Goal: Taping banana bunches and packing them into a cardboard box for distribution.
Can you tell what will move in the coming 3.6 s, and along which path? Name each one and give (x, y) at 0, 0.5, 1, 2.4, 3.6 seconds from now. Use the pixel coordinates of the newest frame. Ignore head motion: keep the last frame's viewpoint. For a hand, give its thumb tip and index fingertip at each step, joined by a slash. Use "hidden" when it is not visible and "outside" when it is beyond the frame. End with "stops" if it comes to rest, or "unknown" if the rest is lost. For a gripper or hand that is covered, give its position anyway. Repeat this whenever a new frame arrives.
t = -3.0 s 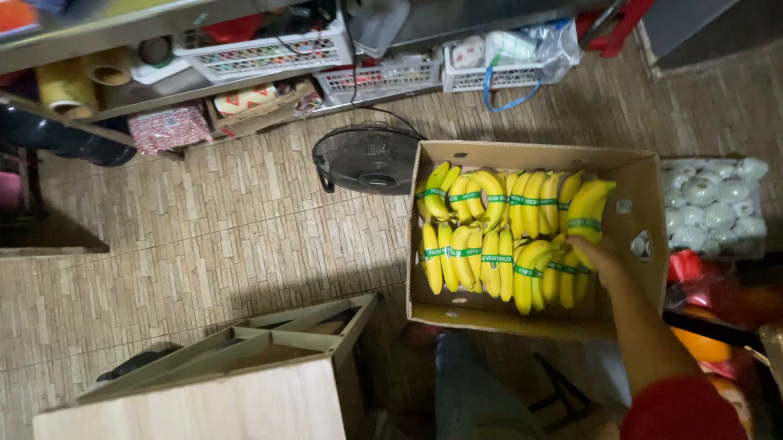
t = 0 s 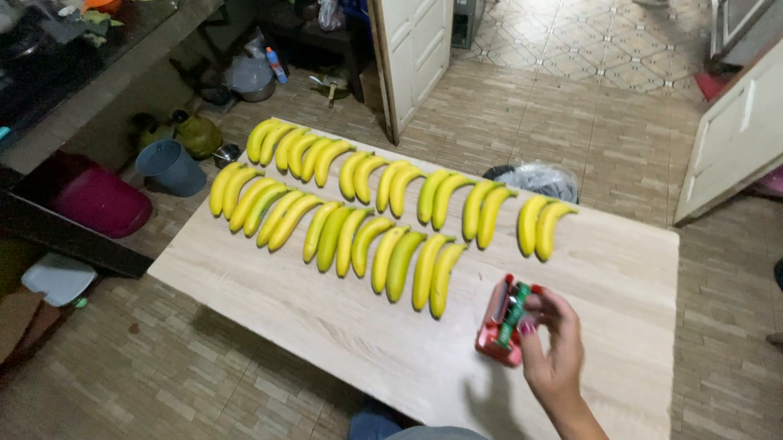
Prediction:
yellow banana pair with sticker: (485, 211) (475, 198) (449, 178) (404, 295) (468, 367)
right hand: (530, 324)/(546, 294) (459, 216)/(497, 224) (437, 210)/(469, 209) (427, 312)/(442, 283) (451, 410)/(484, 357)

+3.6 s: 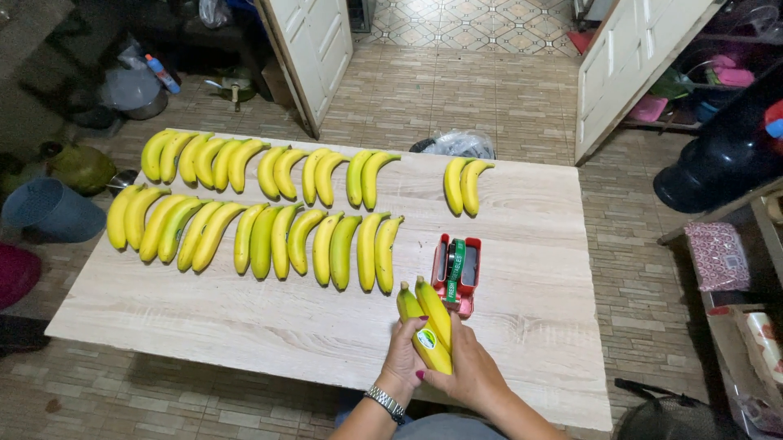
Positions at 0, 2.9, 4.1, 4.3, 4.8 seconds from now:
yellow banana pair with sticker: (428, 328) (446, 332) (423, 326) (429, 328) (433, 325)
left hand: (428, 317)/(429, 309) (460, 294)/(456, 290) (437, 393)/(440, 398) (439, 396)/(441, 400) (434, 401)/(437, 406)
right hand: (422, 374)/(442, 316) (453, 344)/(455, 317) (442, 353)/(445, 313) (453, 357)/(452, 319) (454, 355)/(453, 314)

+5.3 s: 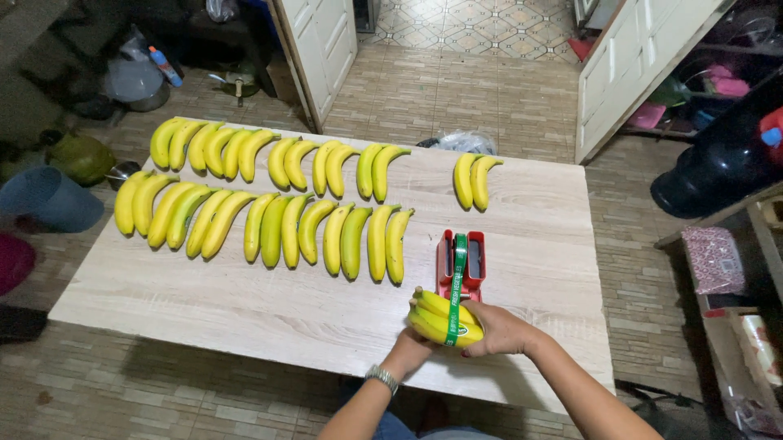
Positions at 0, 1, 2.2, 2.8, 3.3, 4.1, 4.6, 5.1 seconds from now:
yellow banana pair with sticker: (445, 320) (446, 339) (443, 345) (443, 356) (434, 365) (430, 378) (450, 323) outside
left hand: (441, 350)/(431, 361) (435, 296)/(445, 299) (454, 306)/(457, 310) (457, 317)/(462, 314) (451, 323)/(425, 332) (442, 355)/(447, 355) (419, 356)/(419, 334) (412, 394)/(435, 399)
right hand: (465, 356)/(455, 315) (467, 371)/(458, 326) (463, 374)/(454, 324) (474, 382)/(460, 329) (475, 368)/(457, 338) (467, 377)/(459, 346) (450, 358)/(472, 313) outside

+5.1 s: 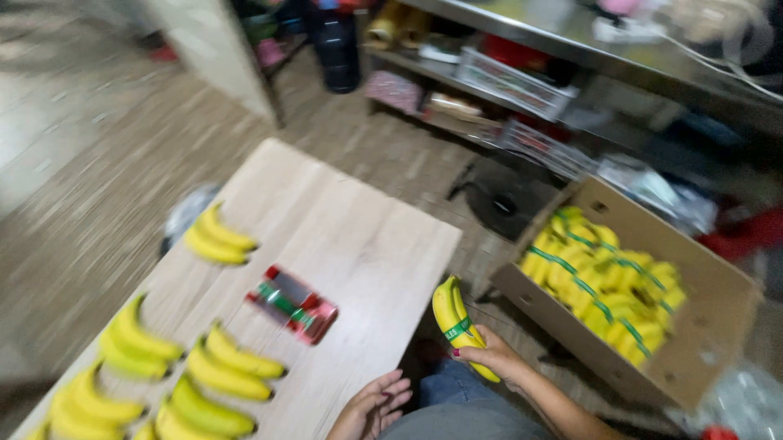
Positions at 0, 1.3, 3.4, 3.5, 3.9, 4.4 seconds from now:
yellow banana pair with sticker: (459, 326) (668, 355) hidden hidden hidden hidden
yellow banana pair with sticker: (235, 367) (235, 367) (235, 367) (235, 367) (228, 362) (249, 350)
left hand: (386, 397)/(400, 373) (458, 309)/(462, 302) (335, 437)/(342, 421) outside/(314, 431) (228, 376)/(207, 380) (261, 347)/(204, 352)
right hand: (458, 353)/(462, 340) (650, 349)/(652, 352) unknown

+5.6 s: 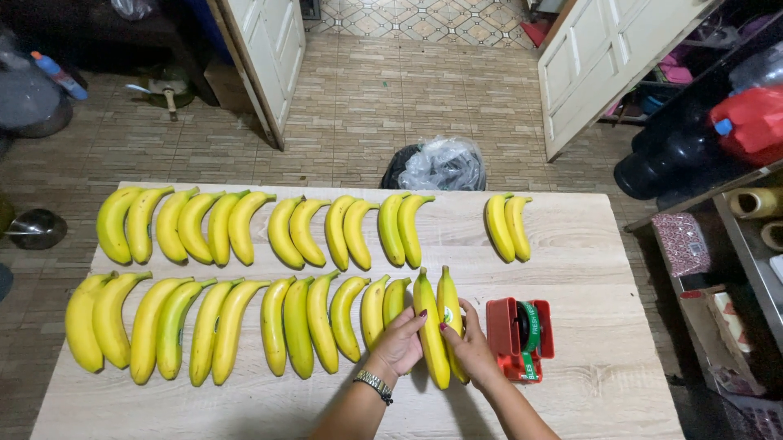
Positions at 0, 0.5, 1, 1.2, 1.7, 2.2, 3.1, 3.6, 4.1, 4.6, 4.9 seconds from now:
yellow banana pair with sticker: (440, 328) (437, 325) (431, 323) (430, 330) (447, 382) (450, 385) (515, 421) (506, 409) (483, 402) (508, 409) (511, 413)
left hand: (427, 313)/(432, 301) (427, 310)/(429, 293) (435, 319)/(430, 296) (438, 329)/(434, 310) (440, 353)/(441, 331) (447, 361)/(445, 336) (517, 416)/(496, 364) (513, 357)/(519, 363) outside outside outside
right hand: (441, 323)/(452, 297) (445, 328)/(450, 297) (427, 351)/(448, 296) (426, 377)/(449, 308) (450, 427)/(454, 353) (449, 431)/(460, 357) outside/(528, 403) outside/(502, 383) (512, 435)/(504, 389) outside/(530, 391) outside/(530, 397)

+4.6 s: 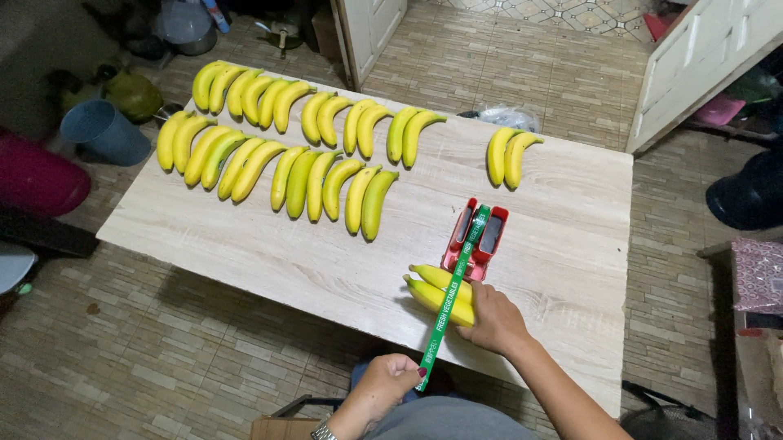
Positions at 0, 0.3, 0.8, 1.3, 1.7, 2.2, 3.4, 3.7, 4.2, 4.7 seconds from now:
yellow banana pair with sticker: (443, 296) (442, 295) (445, 306) (441, 315) (440, 321) (440, 326) (431, 322) (418, 319) (442, 285) (496, 396)
left hand: (421, 373)/(421, 380) (415, 374)/(415, 381) (436, 300)/(431, 314) (424, 261)/(453, 286) (462, 288)/(454, 296) (459, 297)/(443, 300) (454, 284)/(454, 295) (439, 292)/(428, 297) (411, 315)/(414, 321) (411, 346)/(417, 358)
right hand: (457, 331)/(470, 290) (456, 333)/(466, 292) (460, 344)/(461, 298) (458, 353)/(460, 308) (461, 352)/(464, 305) (462, 353)/(461, 304) (456, 344)/(456, 290) (455, 316)/(443, 289) (460, 314)/(475, 269) (465, 413)/(517, 416)

